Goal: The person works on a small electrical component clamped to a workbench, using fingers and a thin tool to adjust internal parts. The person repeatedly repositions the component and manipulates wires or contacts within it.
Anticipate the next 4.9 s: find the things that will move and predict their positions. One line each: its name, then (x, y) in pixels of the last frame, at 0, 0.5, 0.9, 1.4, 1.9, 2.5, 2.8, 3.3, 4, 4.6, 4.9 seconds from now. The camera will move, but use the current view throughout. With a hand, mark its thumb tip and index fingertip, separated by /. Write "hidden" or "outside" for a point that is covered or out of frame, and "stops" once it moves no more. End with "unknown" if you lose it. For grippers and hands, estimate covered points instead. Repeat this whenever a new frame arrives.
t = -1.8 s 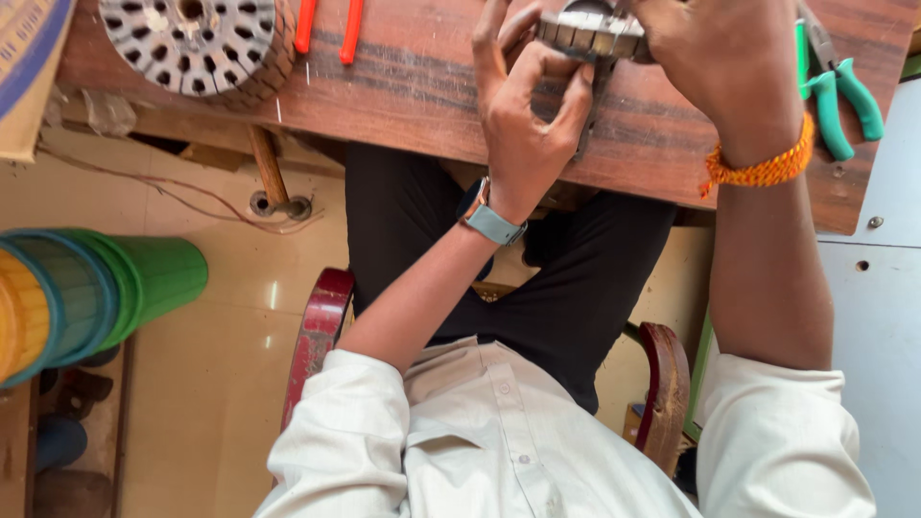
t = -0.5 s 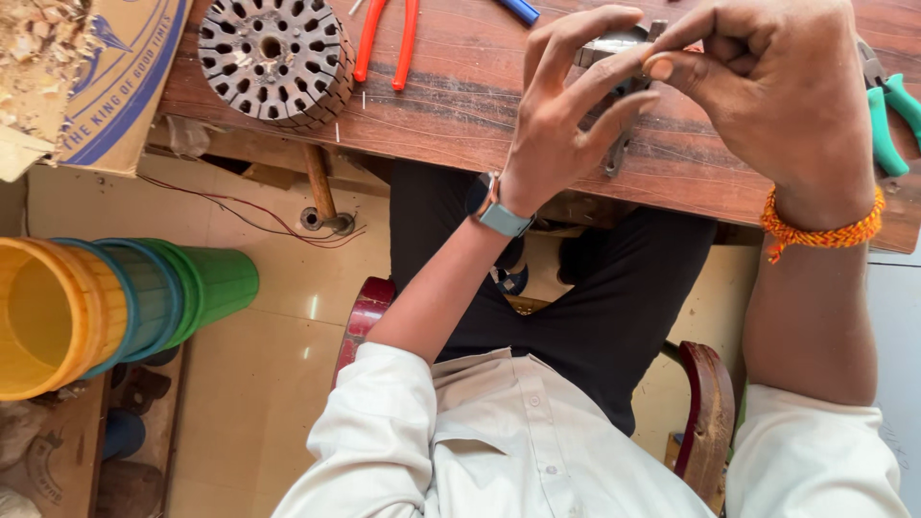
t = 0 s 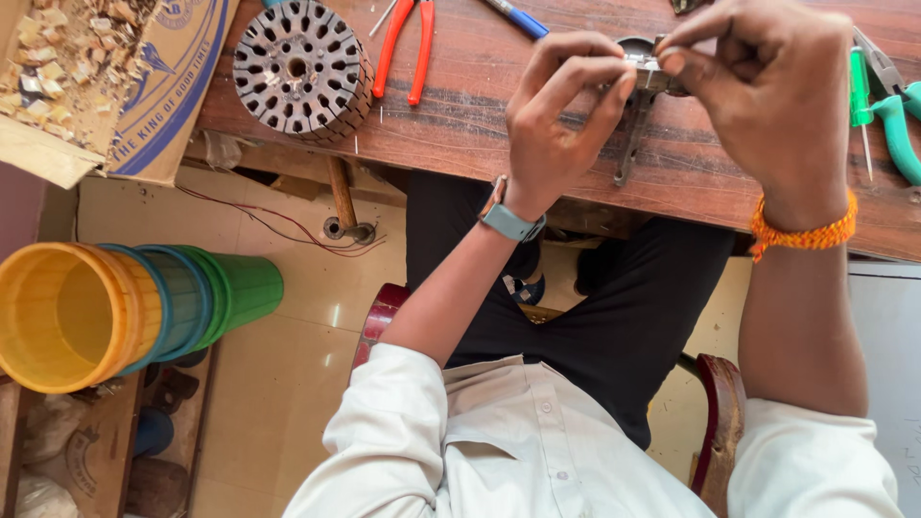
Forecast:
left hand: (626, 79)/(623, 69) (617, 176)/(617, 161) (612, 196)/(615, 181) (610, 197)/(617, 182) (611, 195)/(619, 180) (614, 194)/(615, 179) (607, 193)/(610, 178) (609, 199)/(609, 183) (603, 197)/(608, 181) (607, 197)/(608, 181) (609, 177)/(612, 156)
right hand: (671, 61)/(681, 54) (671, 133)/(643, 143) (683, 125)/(666, 115) (651, 122)/(661, 111) (654, 122)/(663, 120) (646, 136)/(655, 129) (647, 136)/(652, 128) (640, 139)/(650, 127) (645, 140)/(650, 134) (655, 143)/(654, 137) (658, 146)/(653, 126)

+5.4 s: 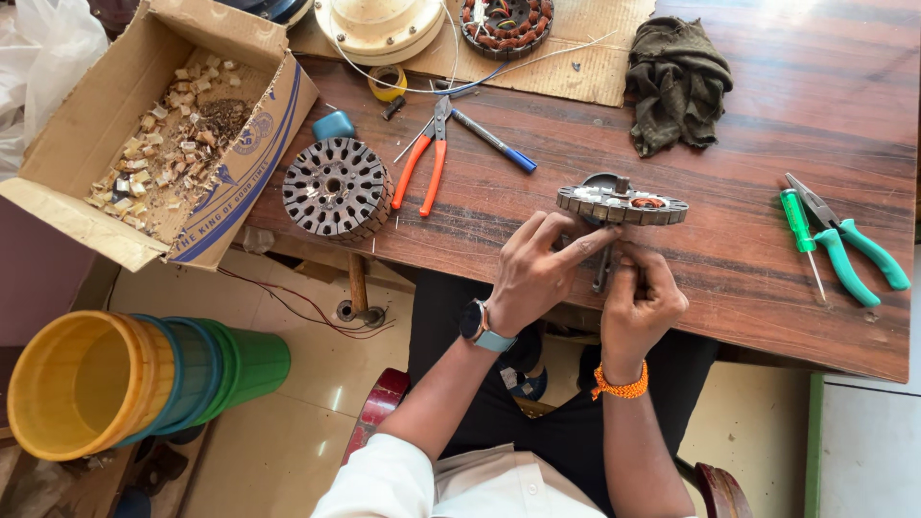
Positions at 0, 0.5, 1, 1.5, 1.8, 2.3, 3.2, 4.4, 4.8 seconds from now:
left hand: (574, 249)/(614, 226) (598, 244)/(603, 222) (608, 237)/(603, 236) (606, 240)/(603, 239) (608, 241)/(603, 240) (612, 238)/(603, 234) (635, 228)/(642, 183) (630, 233)/(633, 197) (629, 237)/(635, 194)
right hand: (631, 262)/(624, 247) (632, 272)/(635, 267) (641, 192)/(640, 191) (629, 175)/(633, 176) (628, 170)/(634, 174) (635, 166)/(633, 165) (688, 140)/(692, 132) (664, 220)/(674, 214) (681, 202)/(692, 211)

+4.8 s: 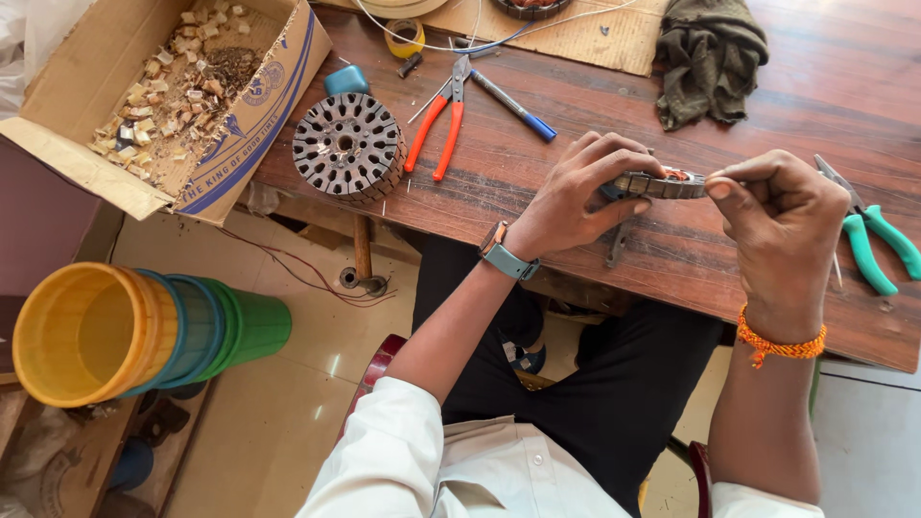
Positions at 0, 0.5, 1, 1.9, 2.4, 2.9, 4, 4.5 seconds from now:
slotted metal stator with copper coil: (655, 183) (661, 183) (661, 182) (656, 181) (654, 180) (652, 181) (633, 174) (646, 177)
left hand: (648, 212)/(659, 167) (640, 215)/(656, 172) (637, 218)/(654, 174) (643, 205)/(654, 170) (646, 207)/(656, 170) (639, 207)/(661, 162) (629, 218)/(621, 213) (634, 205)/(620, 204)
right hand: (708, 177)/(718, 187) (729, 184)/(724, 199) (746, 206)/(731, 216) (652, 231)/(662, 229) (665, 234)/(673, 234) (640, 262)/(629, 252) (661, 184)/(662, 182) (700, 128)/(711, 138)

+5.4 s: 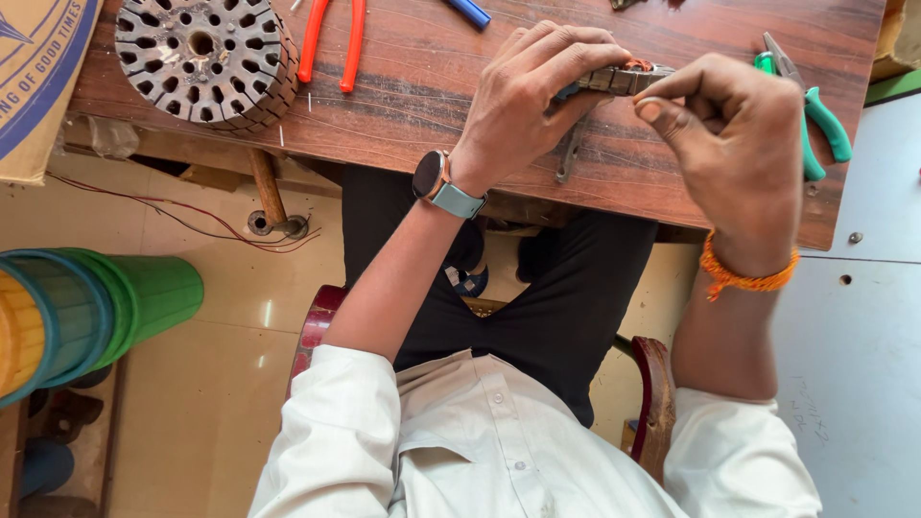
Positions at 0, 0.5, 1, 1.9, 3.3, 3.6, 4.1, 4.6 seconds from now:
slotted metal stator with copper coil: (616, 78) (607, 76) (613, 73) (593, 69) (618, 79) (609, 73) (587, 67) (597, 69)
left hand: (604, 96)/(621, 49) (607, 95)/(622, 52) (590, 117)/(619, 104) (584, 111)/(572, 114) (601, 100)/(631, 52) (599, 144)/(601, 127) (583, 112)/(568, 111) (594, 113)/(580, 112)
right hand: (646, 94)/(652, 91) (651, 85)/(657, 82) (586, 155)/(594, 147) (638, 32)/(664, 46) (614, 141)/(606, 132) (588, 170)/(597, 162) (630, 71)/(647, 74) (634, 20)/(648, 39)

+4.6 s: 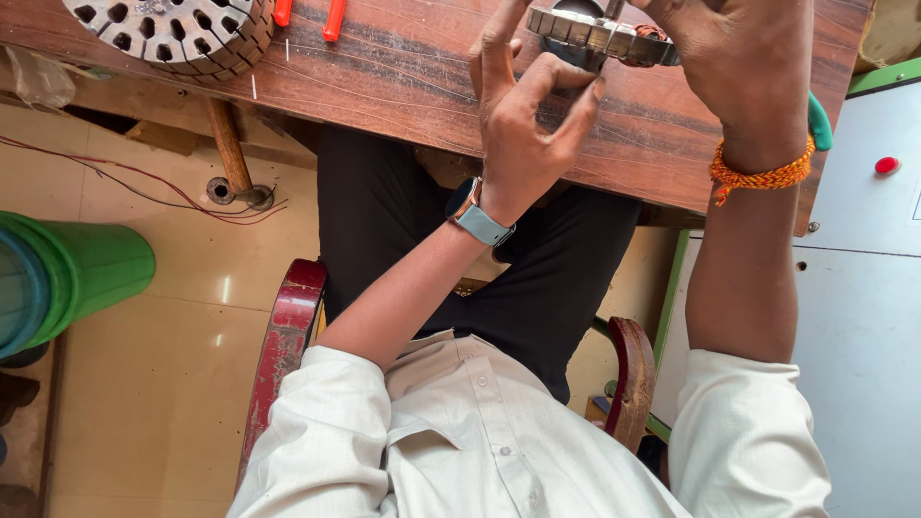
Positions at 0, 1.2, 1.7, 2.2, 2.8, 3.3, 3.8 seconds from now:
slotted metal stator with copper coil: (604, 36) (620, 45) (618, 44) (621, 45) (596, 35) (604, 38) (624, 46)
left hand: (597, 84)/(583, 82) (606, 67)/(634, 14) (604, 67)/(631, 16) (586, 99)/(623, 86) (583, 78)/(566, 85) (589, 66)/(570, 69) (605, 64)/(625, 13)
right hand: outside/(660, 6) outside (640, 73)/(644, 75) (581, 141)/(587, 133) outside/(648, 2) unknown

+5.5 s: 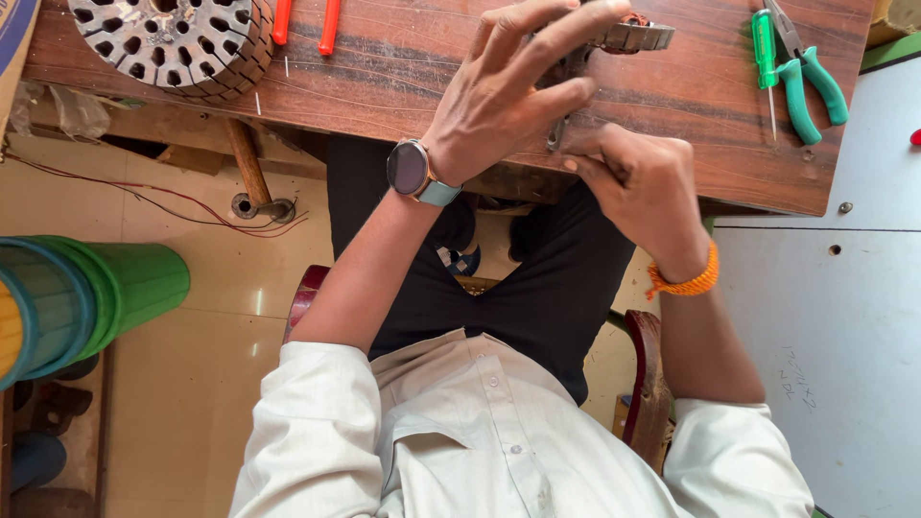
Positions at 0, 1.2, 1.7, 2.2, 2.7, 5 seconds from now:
left hand: (572, 104)/(568, 87) (590, 69)/(580, 36) (593, 58)/(603, 9) (585, 55)/(614, 10) (571, 68)/(552, 72) (584, 59)/(597, 6)

